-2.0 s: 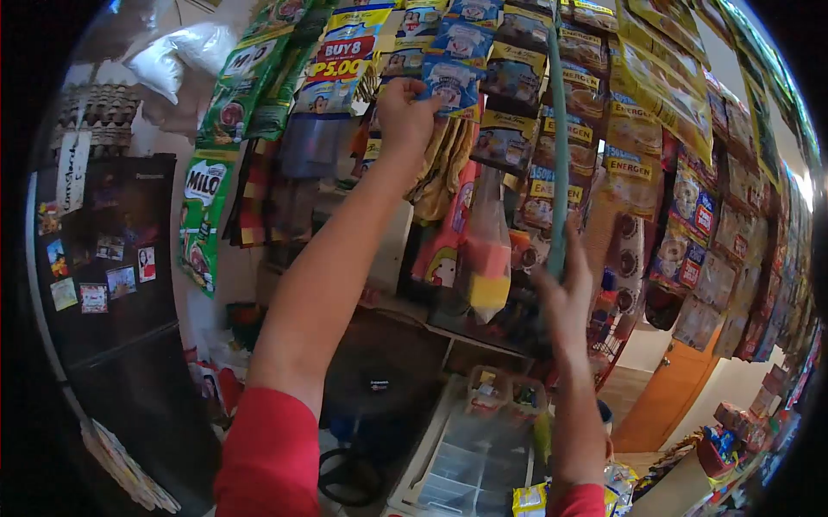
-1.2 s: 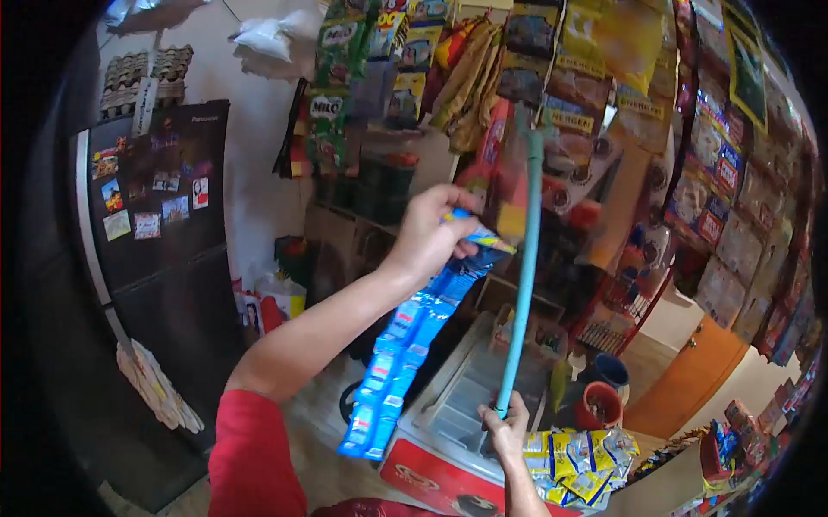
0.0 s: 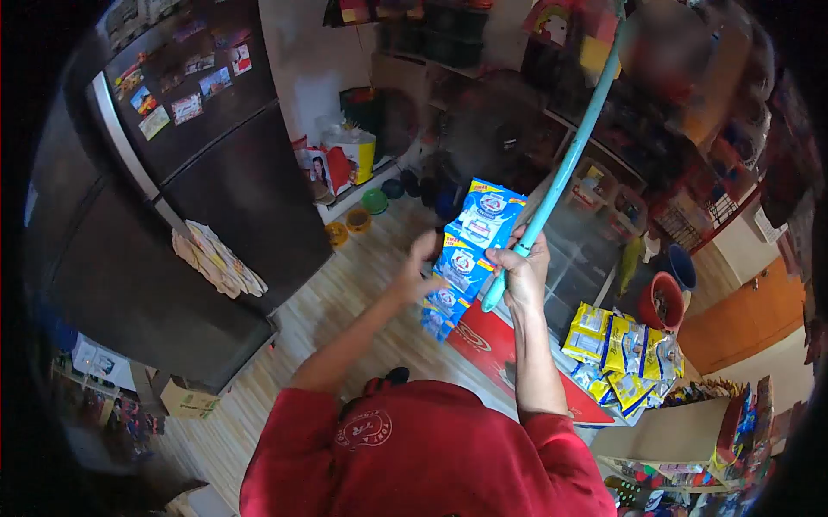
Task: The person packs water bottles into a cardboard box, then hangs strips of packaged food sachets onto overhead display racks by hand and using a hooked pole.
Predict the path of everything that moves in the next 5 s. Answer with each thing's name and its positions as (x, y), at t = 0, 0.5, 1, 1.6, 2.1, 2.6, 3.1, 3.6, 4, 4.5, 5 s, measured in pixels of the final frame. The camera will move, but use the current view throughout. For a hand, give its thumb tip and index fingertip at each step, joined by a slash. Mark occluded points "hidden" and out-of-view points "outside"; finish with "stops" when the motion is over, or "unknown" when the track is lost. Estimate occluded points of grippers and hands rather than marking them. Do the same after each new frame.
teal hooked pole: (573, 153) (581, 170) (527, 218) (489, 203) (517, 150) (532, 129) hidden hidden hidden hidden hidden
blue Bear Brand sachet strip: (466, 258) (440, 244) (447, 97) (467, 33) (489, 36) hidden hidden hidden hidden hidden hidden
left hand: (447, 278)/(433, 237) (455, 231)/(462, 197) (443, 51)/outside outside outside outside unknown
right hand: (493, 252)/(516, 232) (536, 302)/(534, 304) (508, 356)/(506, 357) (497, 339)/(500, 329) (494, 296)/(492, 284) (478, 300)/(514, 223) unknown

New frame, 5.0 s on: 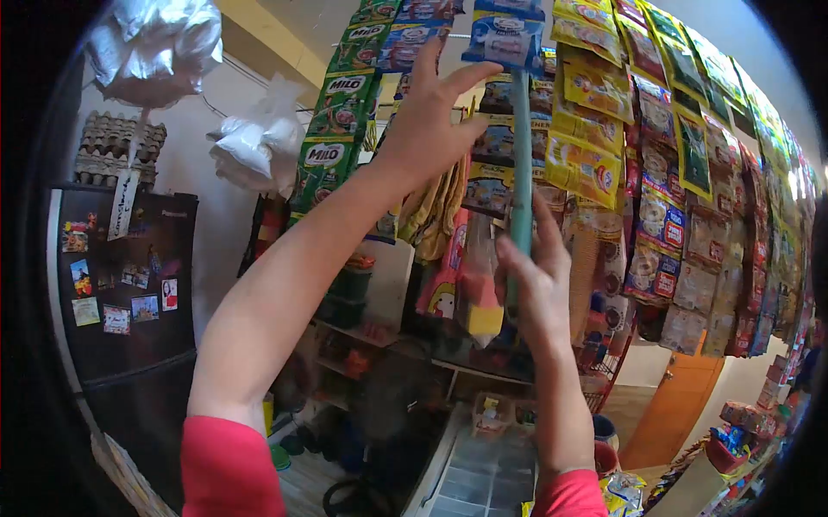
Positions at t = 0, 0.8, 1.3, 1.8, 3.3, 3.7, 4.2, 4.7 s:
teal hooked pole: (523, 136) (508, 245) (473, 245) (479, 217) (422, 91) (391, 83) (416, 81) (477, 145)
yellow Birch Tree sachet strip: (458, 190) (458, 190) (458, 190) (426, 163) (404, 111) (372, 111) (384, 83) (443, 131)
left hand: (478, 115)/(494, 68) (467, 78)/(494, 36) (391, 201)/(376, 196) (329, 184)/(339, 174) (351, 167)/(354, 155) (336, 163)/(334, 151) (346, 171)/(334, 163) (417, 146)/(409, 141)
right hand: (504, 243)/(530, 202) (520, 373)/(529, 334) (486, 363)/(498, 330) (478, 324)/(493, 293) (424, 122)/(427, 117) (395, 106)/(398, 103) (413, 108)/(425, 98) (473, 198)/(485, 179)

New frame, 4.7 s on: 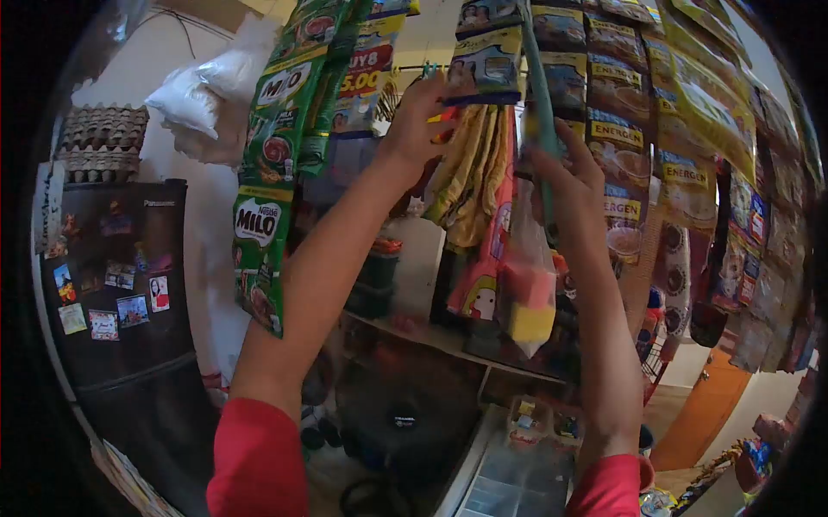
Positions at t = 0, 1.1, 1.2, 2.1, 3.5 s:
teal hooked pole: (538, 78) (576, 185) (574, 194) (367, 104) (540, 112)
yellow Birch Tree sachet strip: (486, 52) (499, 129) (495, 132) (492, 120) hidden
left hand: (445, 81)/(433, 83) (468, 186)/(472, 172) (462, 186)/(466, 173) (369, 170)/(364, 139) (445, 185)/(434, 118)
right hand: (537, 156)/(549, 131) (580, 335)/(600, 287) (577, 346)/(594, 299) (402, 159)/(387, 146) (549, 243)/(568, 199)

